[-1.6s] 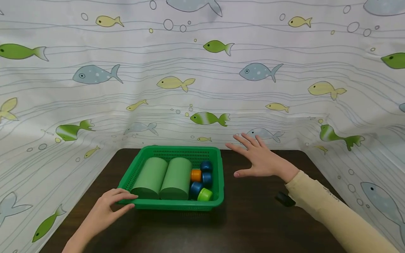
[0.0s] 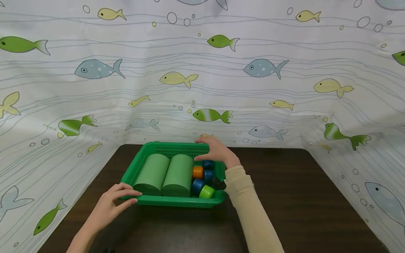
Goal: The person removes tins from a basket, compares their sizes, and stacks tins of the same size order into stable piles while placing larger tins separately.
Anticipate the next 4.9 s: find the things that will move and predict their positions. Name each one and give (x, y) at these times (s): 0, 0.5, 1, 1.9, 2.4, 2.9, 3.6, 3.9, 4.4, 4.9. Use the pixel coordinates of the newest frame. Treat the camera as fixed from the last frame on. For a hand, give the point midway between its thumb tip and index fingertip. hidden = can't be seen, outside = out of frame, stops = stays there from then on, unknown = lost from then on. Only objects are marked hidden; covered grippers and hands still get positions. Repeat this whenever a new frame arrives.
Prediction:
small orange tin: (198, 172) (198, 172) (197, 172) (198, 172) (200, 165) (214, 155) (233, 168) (236, 172) (236, 179) (236, 182)
right hand: (191, 151) (192, 163) (193, 171) (194, 174) (196, 164) (212, 155) (231, 168) (234, 174) (233, 181) (233, 184)

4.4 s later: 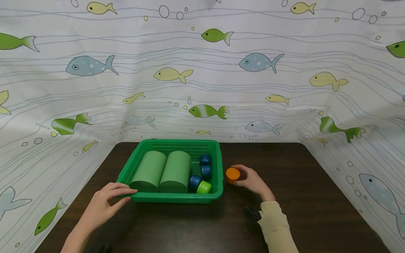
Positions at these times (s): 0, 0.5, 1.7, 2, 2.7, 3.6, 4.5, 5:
right hand: (230, 177) (230, 180) (231, 180) (231, 179) (222, 157) (195, 153) (198, 161) (198, 163)

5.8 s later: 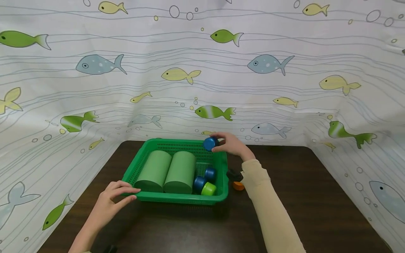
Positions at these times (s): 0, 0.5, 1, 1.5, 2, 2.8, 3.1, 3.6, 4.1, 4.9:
small blue tin: (211, 144) (233, 147) (238, 156) (240, 159) (242, 163) (243, 167) (242, 168) (242, 171) (240, 173) (240, 175)
right hand: (207, 144) (229, 146) (235, 157) (237, 160) (240, 165) (238, 168) (238, 168) (239, 171) (237, 174) (238, 175)

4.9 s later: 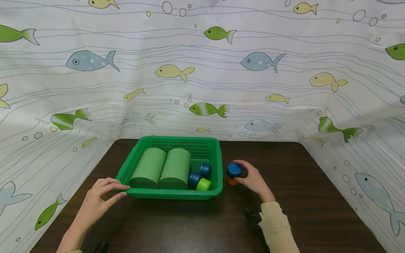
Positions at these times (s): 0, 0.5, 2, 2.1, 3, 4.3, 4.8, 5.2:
small blue tin: (205, 169) (205, 169) (205, 169) (205, 169) (203, 170) (197, 162) (197, 151) (203, 146)
right hand: (232, 171) (232, 171) (200, 148) (197, 152) (199, 168) (193, 164) (193, 152) (199, 146)

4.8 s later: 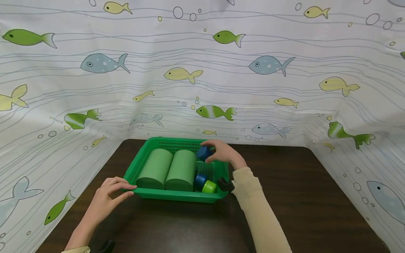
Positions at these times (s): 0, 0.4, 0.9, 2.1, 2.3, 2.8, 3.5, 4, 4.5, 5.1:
small blue tin: (204, 153) (209, 148) (226, 151) (241, 158) (243, 160) (242, 164) stops
right hand: (199, 154) (206, 148) (222, 150) (238, 159) (240, 160) (240, 165) (240, 167) (240, 168) (240, 167) (234, 158)

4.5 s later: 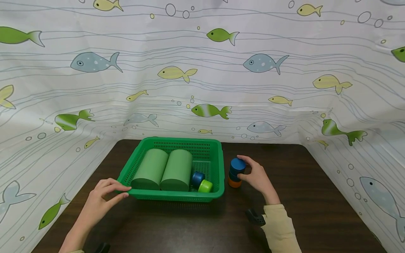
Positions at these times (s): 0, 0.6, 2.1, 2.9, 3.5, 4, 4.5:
small blue tin: (198, 179) (198, 179) (196, 179) (198, 170) (201, 158) (209, 151) (223, 149)
right hand: (236, 166) (230, 157) (190, 176) (194, 170) (197, 158) (207, 150) (222, 149)

